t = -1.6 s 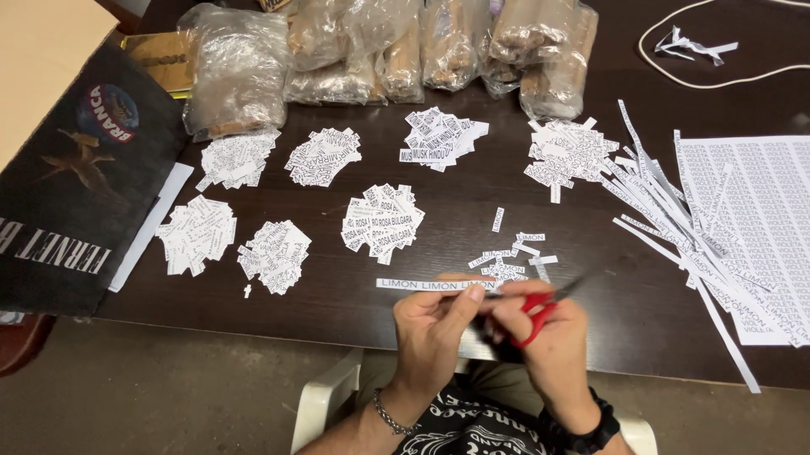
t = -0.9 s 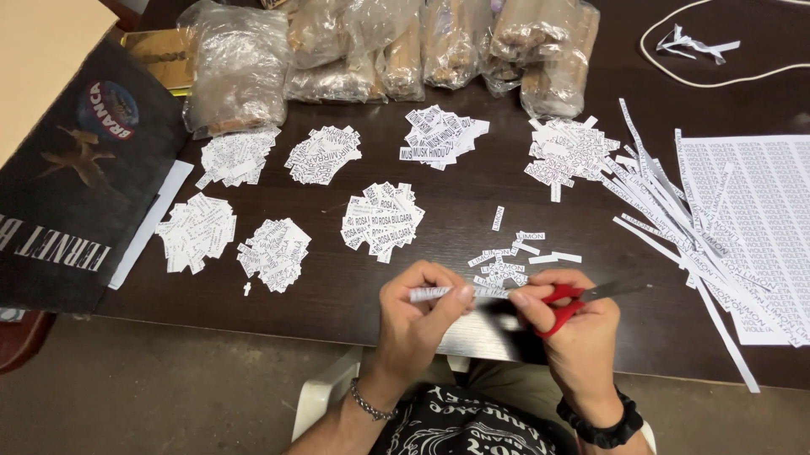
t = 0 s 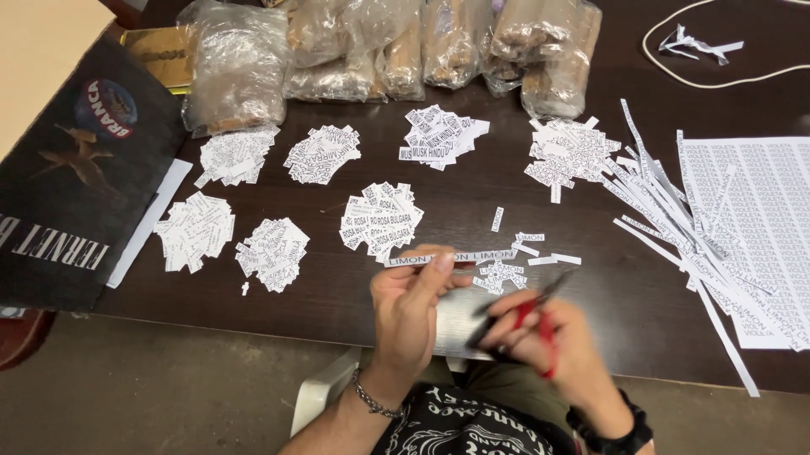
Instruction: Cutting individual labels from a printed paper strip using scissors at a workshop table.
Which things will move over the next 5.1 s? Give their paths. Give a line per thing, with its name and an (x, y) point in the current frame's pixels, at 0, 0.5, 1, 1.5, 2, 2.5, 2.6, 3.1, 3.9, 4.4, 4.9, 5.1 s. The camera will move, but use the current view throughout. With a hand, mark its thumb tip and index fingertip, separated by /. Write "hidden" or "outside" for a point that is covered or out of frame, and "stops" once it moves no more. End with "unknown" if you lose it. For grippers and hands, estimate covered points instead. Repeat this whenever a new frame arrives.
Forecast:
red-handled scissors: (534, 312) (496, 318) (560, 297) (550, 302) (492, 317) (499, 318) (514, 325) (647, 381) (749, 419) (782, 429) outside outside
LIMON printed paper strip: (451, 258) (479, 276) (460, 282) (470, 267) (492, 275) (472, 274) hidden hidden hidden hidden hidden hidden
LIMON printed paper strip: (715, 317) (715, 317) (715, 317) (715, 317) (715, 317) (715, 317) (715, 317) (715, 317) (715, 317) (730, 346) (762, 373) (763, 384)
left hand: (452, 261)/(463, 266) (482, 275)/(497, 286) (483, 280)/(495, 276) (457, 269)/(467, 266) (480, 275)/(491, 282) (479, 271)/(487, 284) (488, 274)/(482, 300) (579, 298)/(557, 291) (645, 248)/(664, 265) (708, 349)/(738, 333) (769, 393)/(792, 363) (794, 381)/(780, 394)
right hand: (500, 340)/(491, 313) (461, 344)/(465, 334) (497, 299)/(506, 278) (510, 299)/(499, 291) (460, 344)/(462, 347) (478, 344)/(465, 343) (497, 354)/(481, 352) (665, 420)/(588, 398) (721, 429)/(678, 404) (755, 400)/(767, 380) (790, 416)/outside outside

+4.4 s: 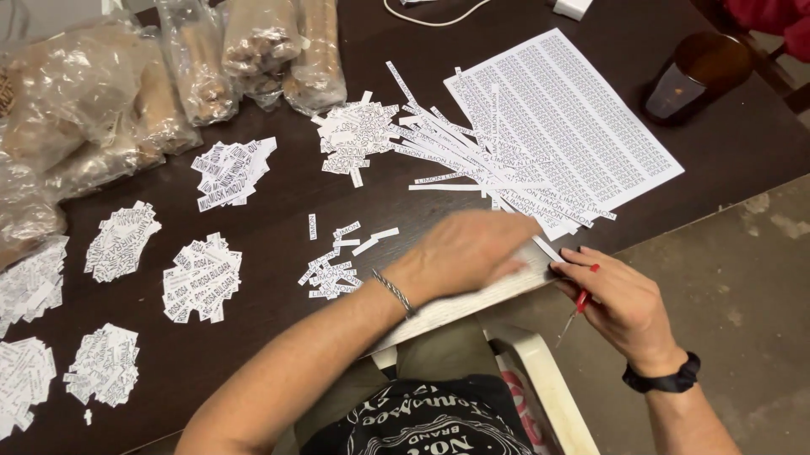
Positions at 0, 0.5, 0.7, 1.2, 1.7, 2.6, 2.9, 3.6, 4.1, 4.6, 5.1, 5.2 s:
red-handled scissors: (581, 302) (633, 305) (704, 308) (486, 264) (359, 282) (299, 332) (328, 310) (372, 257) (318, 326) (345, 301) (346, 300) (324, 328)
LIMON printed paper strip: (542, 245) (564, 258) (556, 272) (403, 313) (292, 328) (247, 326) (231, 338) (244, 310) (270, 303) (254, 316) (254, 295) (258, 293)
left hand: (514, 260)/(528, 236) (556, 279)/(557, 246) (534, 272)/(535, 286) (365, 357)/(358, 377) (282, 324)/(294, 320) (253, 301)/(269, 302) (253, 304)/(266, 304) (232, 309)/(247, 299) (260, 301)/(274, 300) (260, 306)/(273, 299) (227, 306)/(244, 306) (228, 302)/(249, 301)
right hand: (559, 287)/(557, 267) (580, 290)/(597, 264) (613, 285)/(645, 259) (420, 273)/(438, 253) (304, 296)/(317, 274) (270, 370)/(279, 367) (297, 322)/(297, 318) (327, 283)/(328, 279) (290, 370)/(294, 351) (305, 318)/(310, 306) (314, 316)/(315, 303) (298, 366)/(296, 340)

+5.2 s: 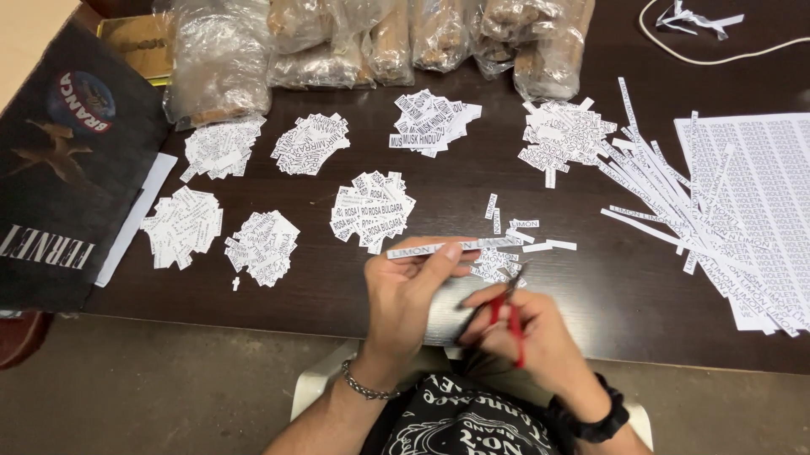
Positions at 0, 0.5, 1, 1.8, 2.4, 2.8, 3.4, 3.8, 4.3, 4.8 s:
red-handled scissors: (509, 310) (494, 305) (582, 274) (495, 310) (599, 330) (690, 389) (741, 427) (759, 424) (784, 338) (642, 282)
LIMON printed paper strip: (453, 248) (455, 265) (480, 265) (496, 270) hidden hidden hidden hidden hidden hidden
LIMON printed paper strip: (668, 238) (668, 238) (668, 238) (668, 238) (668, 238) (668, 238) (661, 262) (656, 279) (649, 301) (493, 283)
left hand: (460, 249)/(468, 256) (480, 261)/(488, 267) (477, 272)/(486, 263) (477, 273)/(487, 284) (516, 293)/(475, 320) (544, 265)/(516, 202) (675, 234)/(706, 252) (658, 218)/(715, 219) (690, 306)/(694, 280) (546, 309)/(540, 282)
right hand: (476, 334)/(468, 307) (461, 322)/(458, 322) (516, 270)/(532, 257) (463, 334)/(460, 333) (611, 359)/(548, 347) (725, 432)/(622, 401) outside/(658, 429) outside/(677, 423) (700, 314)/(722, 294) (569, 261)/(590, 254)

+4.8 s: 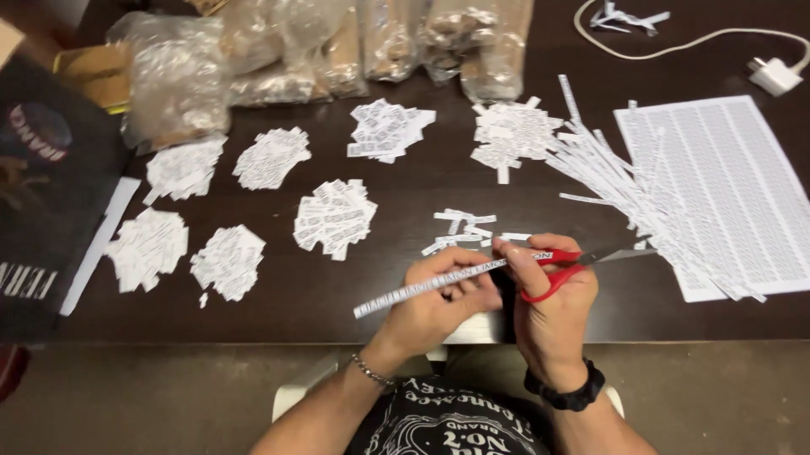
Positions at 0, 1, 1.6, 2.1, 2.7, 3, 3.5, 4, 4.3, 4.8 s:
red-handled scissors: (578, 262) (439, 295) (500, 256) (444, 301) (444, 292) (501, 260) (466, 290) (443, 298) (489, 275) (535, 260)
LIMON printed paper strip: (453, 278) (386, 266) (385, 276) (384, 253) (384, 267) (399, 273) (399, 249) (429, 263) (411, 268) (451, 261)
left hand: (495, 295)/(489, 271) (413, 252)/(423, 259) (426, 266)/(428, 267) (398, 242)/(410, 242) (418, 252)/(430, 262) (427, 263)/(430, 264) (395, 245)/(405, 244) (423, 260)/(431, 269) (426, 263)/(437, 259) (416, 266)/(423, 265)
right hand: (512, 249)/(532, 240) (409, 315)/(407, 309) (447, 263)/(459, 245) (419, 331)/(411, 308) (414, 309)/(411, 309) (450, 265)/(458, 258) (438, 312)/(431, 296) (412, 322)/(410, 326) (444, 281)/(445, 279) (477, 265)/(484, 268)

